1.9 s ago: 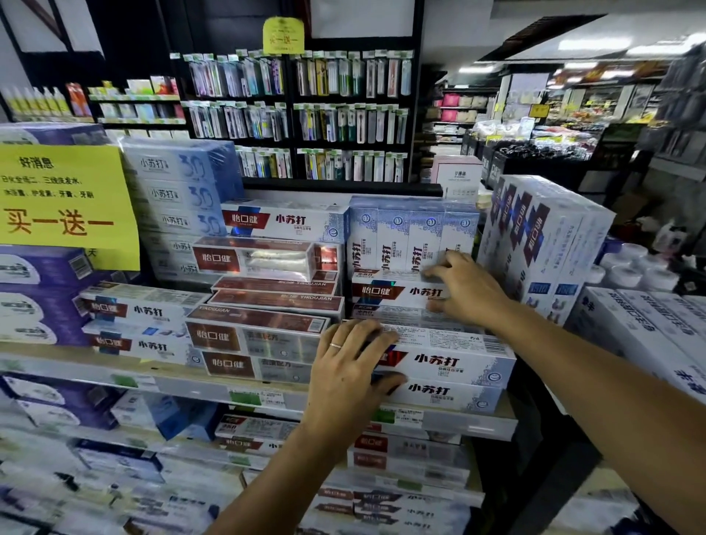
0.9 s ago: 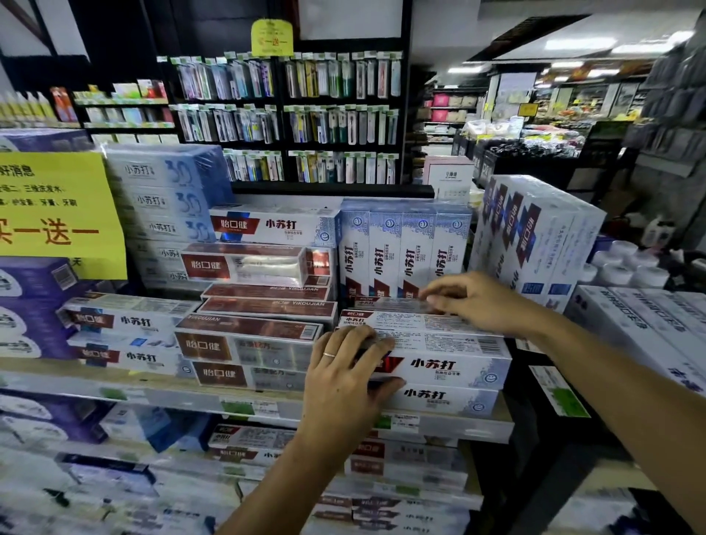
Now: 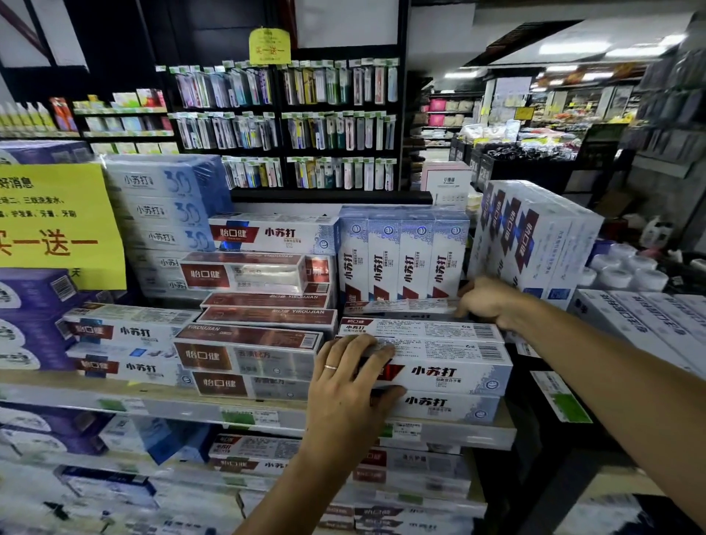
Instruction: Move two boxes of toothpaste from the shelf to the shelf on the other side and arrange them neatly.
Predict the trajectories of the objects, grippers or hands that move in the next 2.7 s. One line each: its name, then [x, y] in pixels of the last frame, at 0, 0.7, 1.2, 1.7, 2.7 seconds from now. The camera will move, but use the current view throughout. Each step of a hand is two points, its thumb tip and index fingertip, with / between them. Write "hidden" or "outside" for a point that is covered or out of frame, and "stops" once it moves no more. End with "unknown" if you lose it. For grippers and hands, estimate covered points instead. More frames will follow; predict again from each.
white and red toothpaste box: [406, 309] [408, 292] [403, 253] [402, 311] [410, 310]
right hand: [456, 318]/[456, 304] [448, 277]/[450, 257] [447, 230]/[454, 207] [461, 312]/[446, 293] [449, 306]/[438, 305]

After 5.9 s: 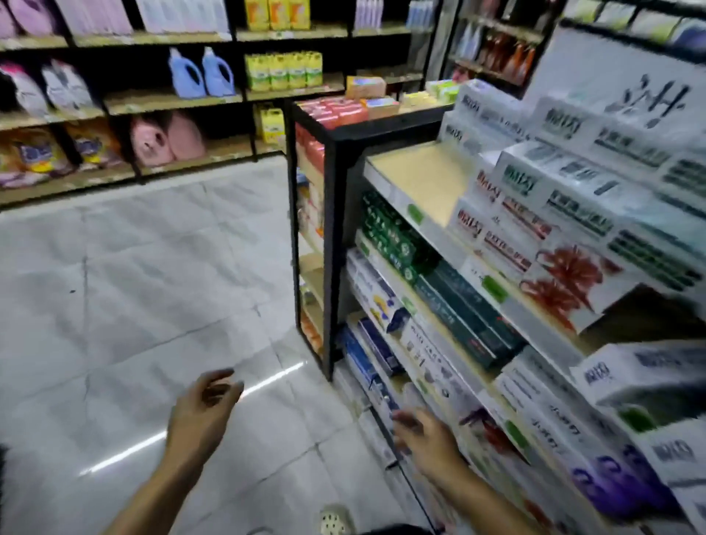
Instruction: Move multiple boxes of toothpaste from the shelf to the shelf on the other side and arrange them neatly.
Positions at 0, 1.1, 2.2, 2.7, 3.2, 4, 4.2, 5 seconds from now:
left hand: [240, 387]/[235, 374] [567, 95]/[612, 57] [529, 103]/[563, 84] [566, 305]/[584, 318] [568, 405]/[615, 414] [641, 339]/outside outside outside
right hand: [393, 419]/[387, 416] [616, 180]/[621, 171] [567, 243]/[654, 209] outside outside unknown

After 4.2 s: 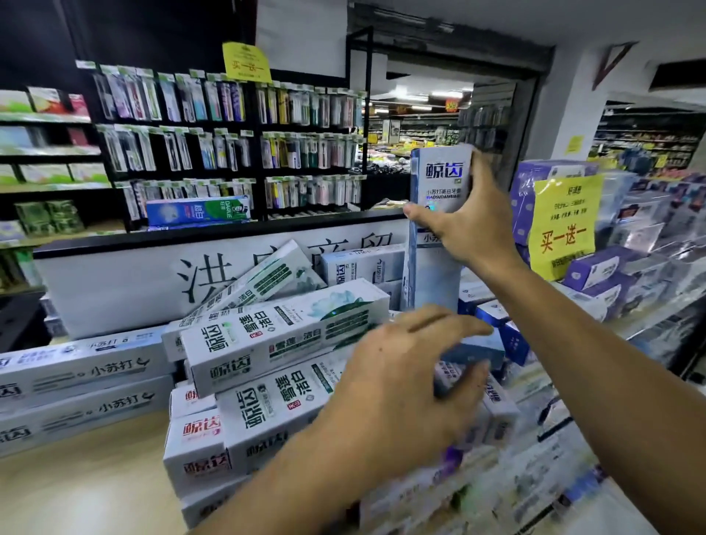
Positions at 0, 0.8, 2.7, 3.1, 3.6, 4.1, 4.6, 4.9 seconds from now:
light blue baking soda toothpaste box: [436, 232] [528, 247] [216, 223] outside [24, 468] [64, 424] [69, 397] [36, 404]
light blue baking soda toothpaste box: hidden [434, 254] outside outside outside outside outside outside
left hand: [483, 359]/[491, 324] [448, 234]/[420, 183] outside outside outside outside outside outside
right hand: [401, 204]/[454, 157] [500, 209]/[534, 166] [77, 140]/[165, 44] outside outside/[73, 331] [43, 467]/[104, 385] [43, 437]/[54, 404] [30, 478]/[53, 409]

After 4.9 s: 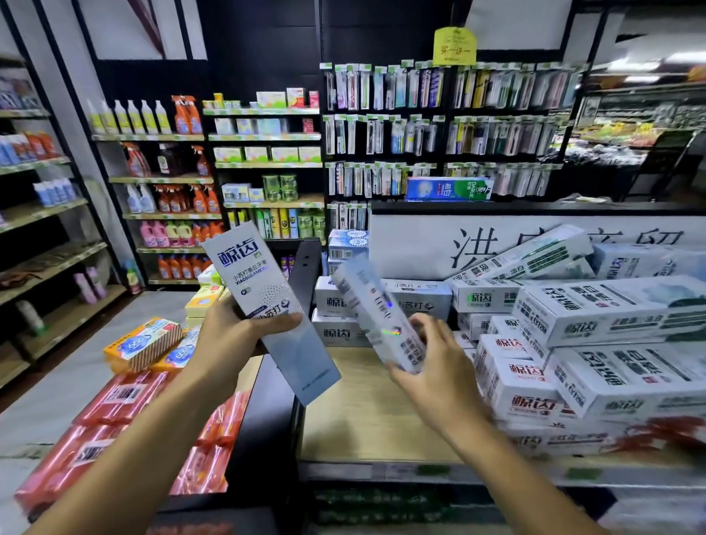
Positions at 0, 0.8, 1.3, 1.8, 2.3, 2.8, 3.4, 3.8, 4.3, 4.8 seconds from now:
light blue baking soda toothpaste box: [381, 317] [358, 377] [393, 348] [411, 369] [407, 376] [397, 376] [422, 332] [423, 307] [415, 296] [382, 302]
light blue baking soda toothpaste box: [274, 312] [263, 307] [263, 312] [269, 317] [280, 336] [300, 378] [312, 359] [299, 364] [360, 367] [385, 355]
left hand: [299, 324]/[282, 295] [289, 319]/[275, 292] [288, 323]/[277, 296] [296, 333]/[282, 301] [293, 320]/[295, 302] [292, 329]/[283, 323] [299, 328]/[283, 315] [271, 332]/[266, 304] [318, 389]/[312, 346] [336, 365]/[329, 324]
right hand: [386, 365]/[403, 323] [374, 395]/[386, 379] [377, 365]/[407, 352] [414, 337]/[370, 353] [414, 341]/[374, 364] [415, 357]/[411, 325] [405, 320]/[423, 268] [423, 270]/[404, 267] [404, 269]/[408, 239] [366, 291]/[363, 252]

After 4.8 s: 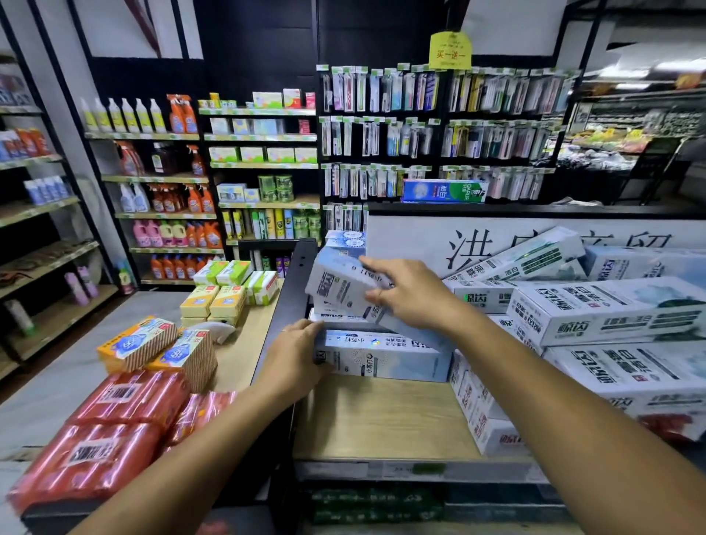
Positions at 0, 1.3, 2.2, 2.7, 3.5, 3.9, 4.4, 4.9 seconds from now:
light blue baking soda toothpaste box: [378, 302] [372, 326] [374, 331] [381, 282] outside outside outside outside
light blue baking soda toothpaste box: [381, 355] [361, 363] [374, 345] [382, 332] [676, 140] outside outside [698, 207]
right hand: [363, 291]/[360, 253] [399, 336]/[375, 299] [398, 323]/[393, 298] [417, 281]/[395, 259] outside outside outside outside

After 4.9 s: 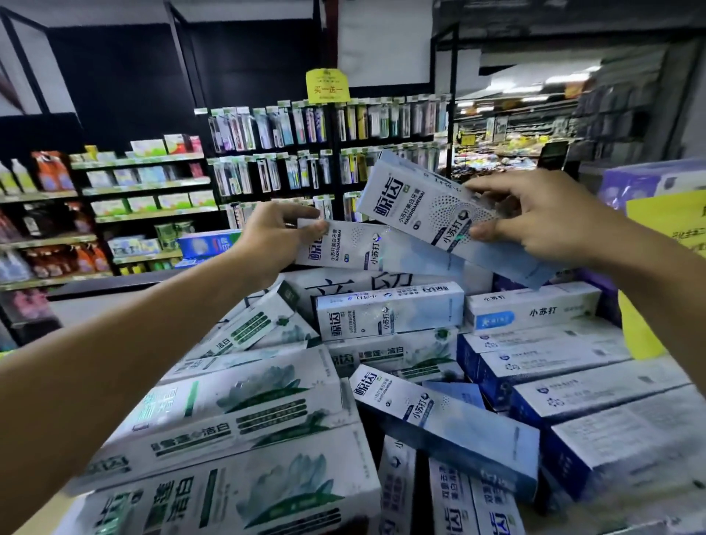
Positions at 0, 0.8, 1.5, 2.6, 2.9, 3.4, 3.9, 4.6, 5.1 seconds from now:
light blue baking soda toothpaste box: [458, 221] [413, 233] [400, 238] stops
light blue baking soda toothpaste box: [381, 249] [394, 278] stops
light blue baking soda toothpaste box: [445, 428] [445, 428] [445, 428] [472, 456] [438, 435] [455, 432] [465, 441] [505, 440] [519, 441]
left hand: [328, 223]/[322, 216] [349, 278]/[334, 264] [334, 276]/[324, 231] [435, 440]/[433, 406] outside/[483, 525] outside/[415, 494] outside/[425, 518] outside/[392, 487] outside/[362, 502]
right hand: [466, 235]/[459, 181] [416, 236]/[399, 203] [396, 245]/[381, 210] [406, 430]/[402, 399] [426, 454]/[401, 386] [451, 458]/[444, 382] [456, 450]/[455, 401] [514, 430]/[462, 423] [527, 465]/[493, 408]

